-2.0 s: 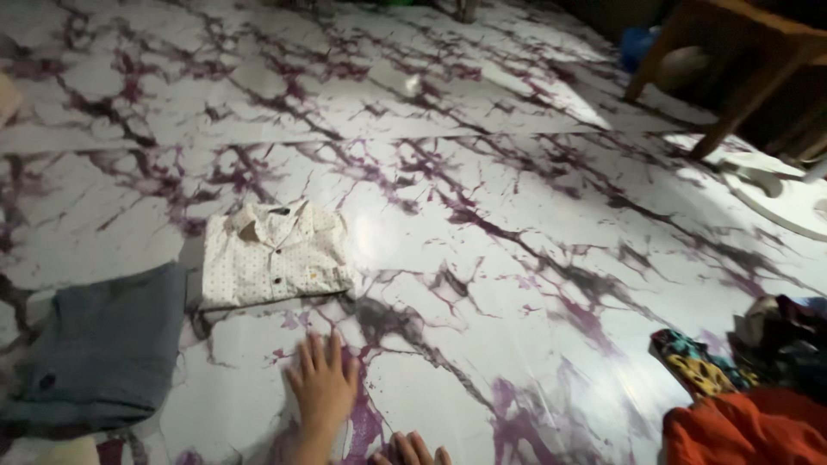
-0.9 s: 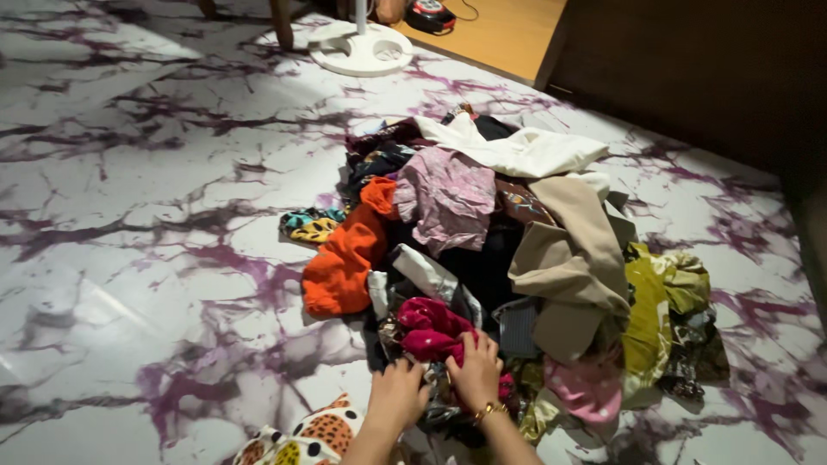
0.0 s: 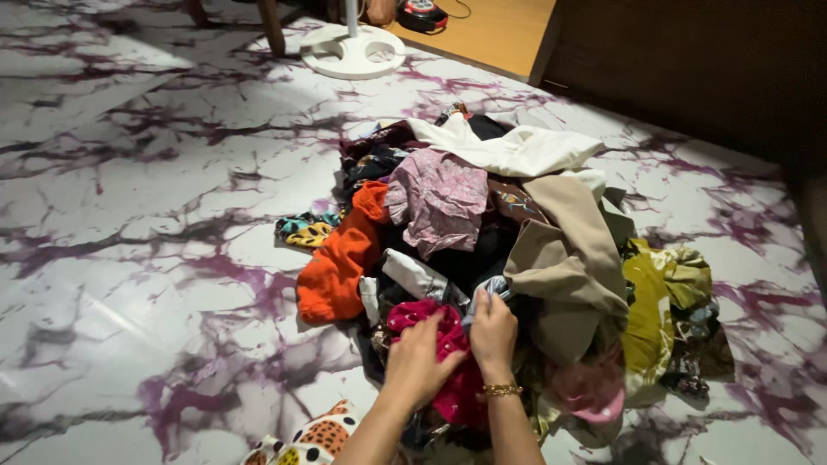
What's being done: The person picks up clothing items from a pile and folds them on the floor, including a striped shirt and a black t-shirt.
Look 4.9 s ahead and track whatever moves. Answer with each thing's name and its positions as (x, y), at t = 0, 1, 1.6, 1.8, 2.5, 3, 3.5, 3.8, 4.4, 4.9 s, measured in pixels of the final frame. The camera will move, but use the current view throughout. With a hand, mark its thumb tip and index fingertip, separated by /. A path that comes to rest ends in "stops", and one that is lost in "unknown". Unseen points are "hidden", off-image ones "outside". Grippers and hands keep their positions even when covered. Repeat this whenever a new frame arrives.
blue and white striped shirt: (488, 297) (421, 288) (433, 326) (467, 338) outside outside outside outside outside outside
magenta garment with small stars: (437, 349) (397, 323) stops
left hand: (459, 356)/(438, 313) (363, 277)/(373, 260) (409, 360)/(351, 273) (403, 321)/(396, 286) outside outside outside unknown
right hand: (482, 289)/(480, 302) (528, 285)/(517, 265) (450, 282)/(450, 286) (359, 289)/(372, 279) (89, 368)/(102, 363) (165, 412)/(175, 411) (97, 276)/(76, 265) (34, 110)/outside outside/(147, 432) outside

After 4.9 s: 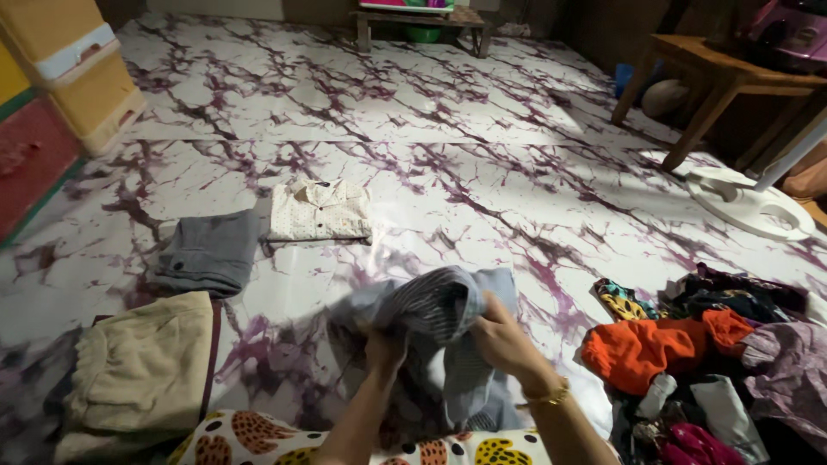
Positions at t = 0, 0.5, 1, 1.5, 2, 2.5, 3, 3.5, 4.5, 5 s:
blue and white striped shirt: (433, 336) (456, 297) (417, 301) (422, 317) (424, 302) (425, 297) (428, 304) (430, 311) (442, 223) (430, 303)
left hand: (382, 306)/(377, 291) (251, 204)/(259, 177) (380, 232)/(370, 208) (431, 426)/(438, 417) (358, 375)/(356, 369) (313, 318)/(313, 319) (315, 342)/(311, 324) (288, 324)/(290, 323) (284, 257)/(289, 253) (324, 359)/(325, 349)
right hand: (467, 313)/(448, 310) (683, 261)/(668, 241) (510, 236)/(517, 230) (456, 410)/(451, 383) (496, 394)/(503, 381) (482, 381)/(489, 362) (591, 368)/(584, 356) (590, 353)/(584, 354) (585, 272)/(584, 259) (552, 392)/(563, 366)

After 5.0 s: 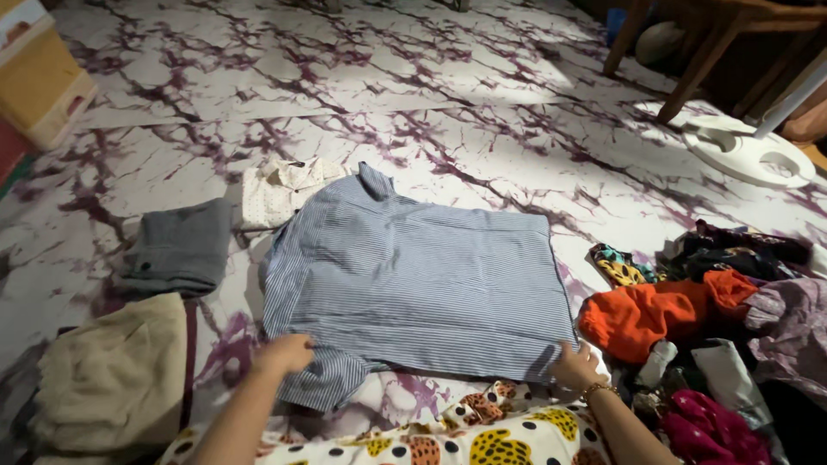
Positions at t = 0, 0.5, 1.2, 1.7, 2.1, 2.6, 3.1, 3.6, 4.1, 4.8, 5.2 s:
blue and white striped shirt: (420, 287) (410, 286) (414, 285) (414, 286) (414, 288) (412, 302) stops
left hand: (311, 354)/(311, 343) (364, 366)/(345, 334) (301, 368)/(301, 369) (307, 338)/(300, 346) (301, 287)/(292, 306) (301, 342)/(281, 352) (318, 303)/(304, 293) (284, 345)/(269, 347) (281, 347)/(261, 349) (342, 253)/(327, 235) (345, 216)/(324, 206)
right hand: (551, 371)/(561, 343) (497, 380)/(503, 338) (551, 355)/(541, 349) (569, 351)/(572, 357) (574, 335)/(584, 323) (572, 367)/(564, 358) (562, 361)/(562, 331) (544, 376)/(548, 345) (516, 366)/(522, 325) (502, 275)/(505, 255) (522, 246)/(514, 222)

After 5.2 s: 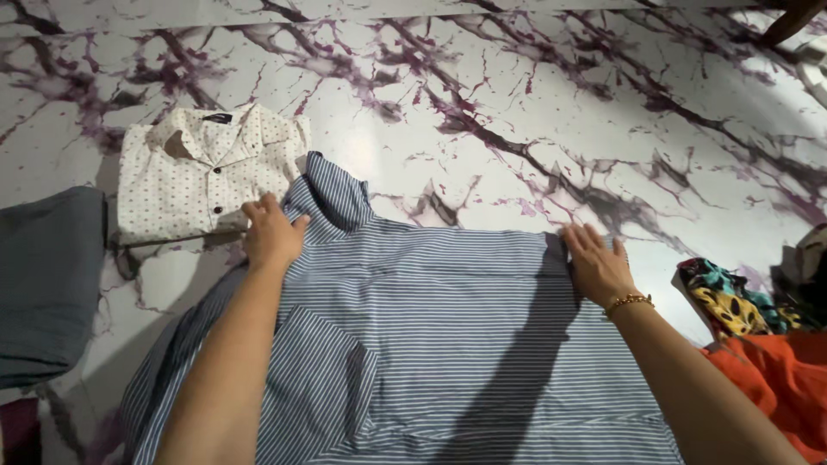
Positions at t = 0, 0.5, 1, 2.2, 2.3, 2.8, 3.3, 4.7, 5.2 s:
blue and white striped shirt: (413, 346) (410, 380) (414, 385) (416, 367) (426, 367) (425, 379) (428, 369) (411, 365) (409, 375)
left hand: (305, 219)/(270, 202) (234, 309)/(233, 292) (303, 325)/(281, 289) (257, 293)/(273, 259) (263, 300)/(270, 281) (256, 289)/(261, 272) (243, 280)/(246, 262) (208, 442)/(193, 423) outside/(175, 452)
right hand: (574, 260)/(563, 224) (615, 336)/(607, 310) (592, 370)/(580, 331) (501, 300)/(487, 275) (489, 310)/(480, 280) (609, 318)/(600, 301) (679, 282)/(670, 276) outside outside

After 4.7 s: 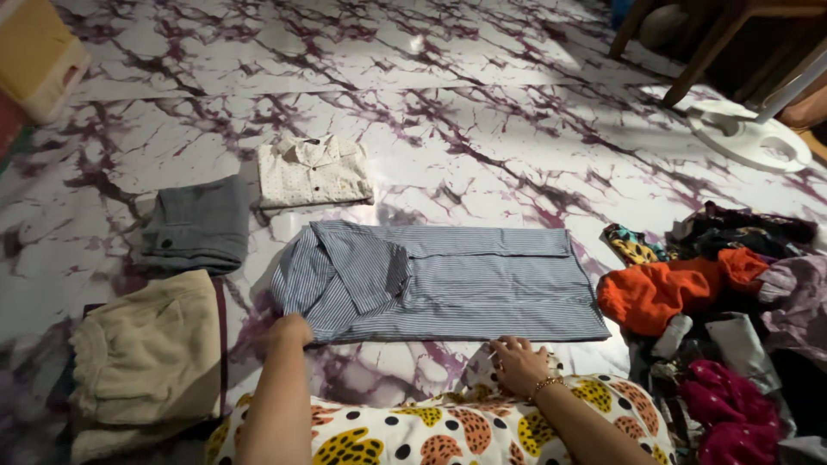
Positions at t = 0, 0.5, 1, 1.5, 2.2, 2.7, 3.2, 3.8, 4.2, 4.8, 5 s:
blue and white striped shirt: (433, 284) (432, 289) (430, 295) (421, 299) (431, 284) (436, 284) (428, 262) (390, 304) (385, 305) (426, 277) (435, 292)
left hand: (300, 326)/(288, 319) (287, 332)/(279, 330) (282, 338)/(273, 340) (384, 312)/(376, 293) (569, 257)/(571, 251) (561, 254)/(561, 254) (526, 210)/(536, 211) (406, 255)/(418, 252) (434, 290)/(426, 267) (457, 325)/(464, 283) (434, 344)/(460, 313)
right hand: (497, 372)/(493, 342) (501, 364)/(502, 338) (497, 365)/(497, 341) (533, 331)/(540, 319) (575, 314)/(605, 304) (581, 310)/(594, 309) (543, 283)/(557, 266) (422, 335)/(427, 310) (446, 310)/(454, 286) (463, 343)/(486, 312) (451, 393)/(466, 353)

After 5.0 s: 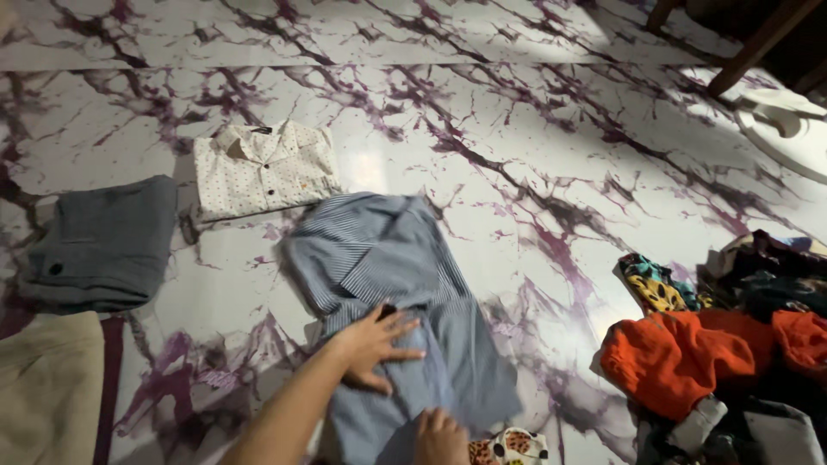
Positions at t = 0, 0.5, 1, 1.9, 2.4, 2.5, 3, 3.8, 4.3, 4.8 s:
blue and white striped shirt: (398, 323) (392, 342) (398, 335) (397, 340) (393, 330) (396, 327) (387, 345) (384, 342) (384, 339) (383, 333)
left hand: (388, 395)/(425, 354) (339, 378)/(306, 365) (337, 365)/(306, 357) outside/(374, 425) (371, 439)/(391, 401) (361, 424)/(369, 400) (384, 429)/(360, 421) (372, 312)/(375, 299) (383, 319)/(368, 284) (399, 358)/(379, 308)
right hand: (410, 446)/(432, 397) (466, 368)/(480, 342) (475, 363)/(487, 350) (428, 464)/(439, 429) (457, 444)/(446, 417) (467, 442)/(459, 407) (439, 446)/(439, 428) (403, 337)/(403, 312) (385, 321)/(393, 283) (405, 338)/(408, 298)

